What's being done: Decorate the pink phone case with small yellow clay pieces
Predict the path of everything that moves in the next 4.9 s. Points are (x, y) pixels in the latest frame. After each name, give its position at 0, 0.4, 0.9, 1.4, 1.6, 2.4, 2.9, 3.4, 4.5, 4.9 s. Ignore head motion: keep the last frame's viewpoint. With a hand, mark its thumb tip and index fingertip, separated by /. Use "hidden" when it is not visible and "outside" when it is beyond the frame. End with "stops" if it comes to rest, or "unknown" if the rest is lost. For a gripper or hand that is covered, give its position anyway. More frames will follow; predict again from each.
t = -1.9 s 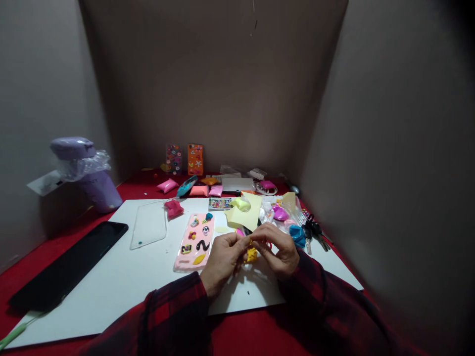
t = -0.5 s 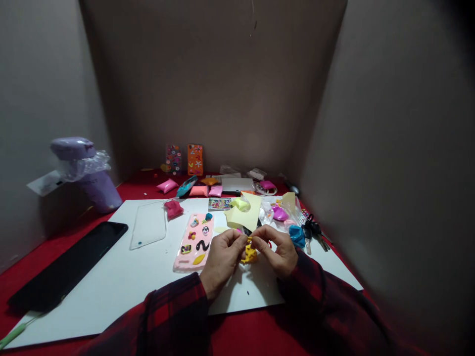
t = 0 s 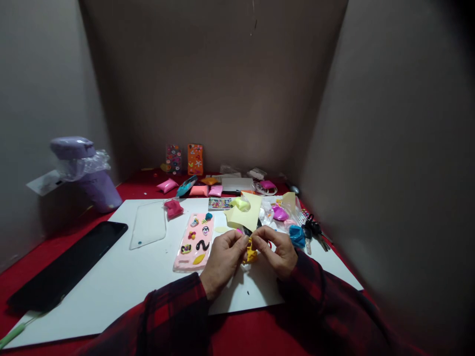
left hand: (249, 235)/(246, 251) (251, 234)/(248, 251) (250, 234)/(248, 249) (251, 235)/(248, 251) (252, 234)/(248, 250) (242, 229)/(240, 241) (244, 229)/(243, 243) (251, 235)/(246, 249) (250, 233)/(248, 251) (250, 234)/(248, 252)
right hand: (254, 238)/(252, 244) (253, 241)/(252, 246) (254, 242)/(250, 243) (254, 243)/(250, 245) (254, 242)/(253, 246) (250, 249)/(246, 252) (254, 243)/(249, 236) (253, 245)/(250, 243) (255, 243)/(250, 241) (257, 242)/(250, 244)

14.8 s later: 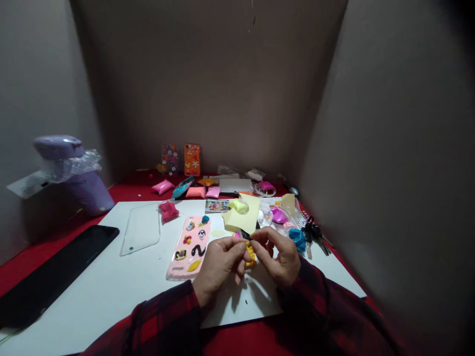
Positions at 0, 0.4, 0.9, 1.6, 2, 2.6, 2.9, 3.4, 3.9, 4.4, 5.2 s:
small yellow clay piece: (248, 243) (247, 243) (247, 244) (248, 244) (248, 244) (248, 243) (248, 243) (248, 242) (247, 244) (240, 226) (199, 217)
left hand: (248, 242)/(251, 256) (248, 241)/(251, 256) (248, 242)/(251, 254) (248, 241)/(251, 255) (250, 241)/(252, 256) (249, 240)/(251, 257) (248, 242)/(251, 258) (248, 239)/(251, 257) (248, 242)/(246, 250) (205, 218)/(205, 225) (176, 220)/(185, 216)
right hand: (254, 244)/(252, 243) (253, 244)/(251, 243) (252, 244)/(251, 244) (254, 244)/(251, 243) (252, 245)/(251, 244) (255, 243)/(252, 244) (254, 245)/(250, 246) (254, 244)/(249, 245) (251, 243)/(251, 247) (241, 225)/(244, 231) (201, 213)/(201, 217)

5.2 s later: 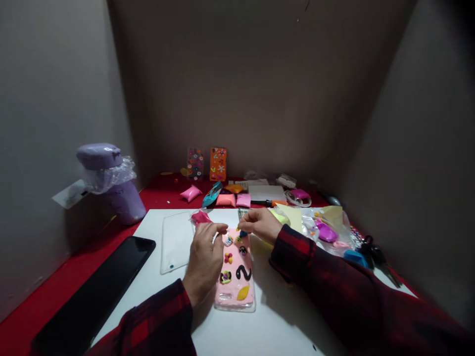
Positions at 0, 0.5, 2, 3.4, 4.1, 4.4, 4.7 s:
small yellow clay piece: (239, 230) (236, 233) (247, 239) (239, 244) (234, 247) stops
right hand: (240, 226)/(241, 230) (238, 227)/(237, 231) (250, 235)/(249, 240) (242, 241)/(241, 246) (239, 245)/(237, 249) stops

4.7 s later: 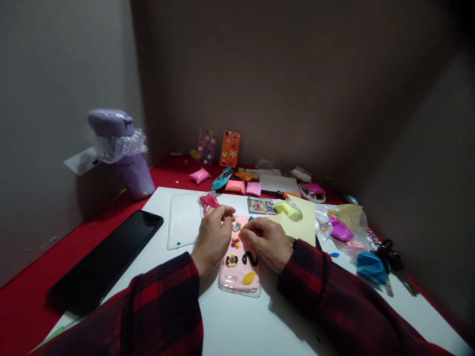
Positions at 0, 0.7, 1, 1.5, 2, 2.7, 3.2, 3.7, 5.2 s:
right hand: (247, 230)/(243, 234) (250, 229)/(247, 233) (248, 237)/(243, 236) (248, 236)/(241, 237) (248, 236)/(242, 235) (247, 235)/(241, 237) (244, 237)/(239, 241) (251, 235)/(242, 236) (279, 220)/(263, 208)

